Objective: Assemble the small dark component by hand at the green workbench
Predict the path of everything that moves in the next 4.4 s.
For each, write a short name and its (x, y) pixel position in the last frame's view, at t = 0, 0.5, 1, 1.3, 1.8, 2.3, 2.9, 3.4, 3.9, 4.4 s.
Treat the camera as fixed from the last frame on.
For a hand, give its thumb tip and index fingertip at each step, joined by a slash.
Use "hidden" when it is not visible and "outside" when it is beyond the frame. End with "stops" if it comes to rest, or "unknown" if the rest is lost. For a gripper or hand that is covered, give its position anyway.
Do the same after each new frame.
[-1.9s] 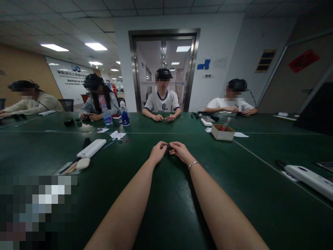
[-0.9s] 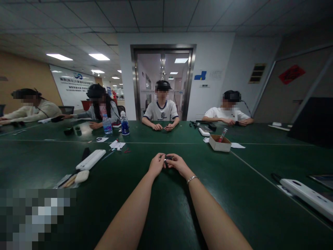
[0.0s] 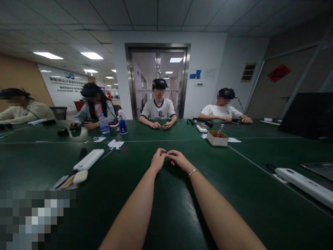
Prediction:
left hand: (165, 154)/(165, 152) (165, 153)/(166, 154) (166, 153)/(167, 155) (167, 154)/(168, 153) (169, 157)/(167, 151) (170, 159)/(168, 154) (170, 157)/(168, 157) stops

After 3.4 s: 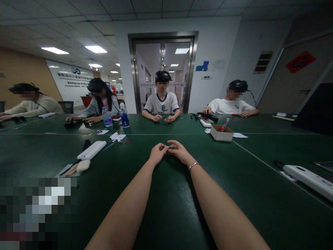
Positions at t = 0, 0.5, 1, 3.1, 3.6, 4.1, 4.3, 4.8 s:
right hand: (168, 151)/(168, 143) (167, 152)/(167, 145) (165, 153)/(169, 150) unknown

